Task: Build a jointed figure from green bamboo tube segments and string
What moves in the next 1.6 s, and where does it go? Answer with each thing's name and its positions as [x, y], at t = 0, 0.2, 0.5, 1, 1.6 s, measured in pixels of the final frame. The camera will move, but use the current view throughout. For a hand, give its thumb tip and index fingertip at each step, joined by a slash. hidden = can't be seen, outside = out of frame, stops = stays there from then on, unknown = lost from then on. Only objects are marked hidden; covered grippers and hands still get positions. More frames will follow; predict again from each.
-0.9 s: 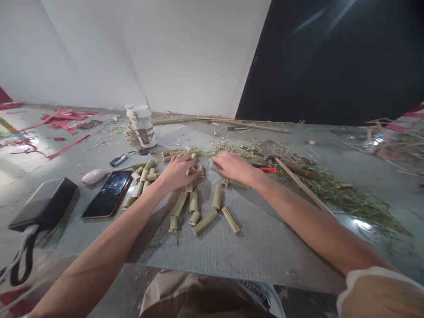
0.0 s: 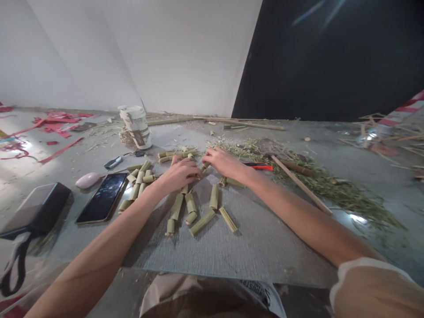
left hand: [198, 177]/[200, 180] [198, 177]/[200, 180] [198, 177]/[199, 180] [197, 176]/[199, 172] [197, 177]/[196, 172]

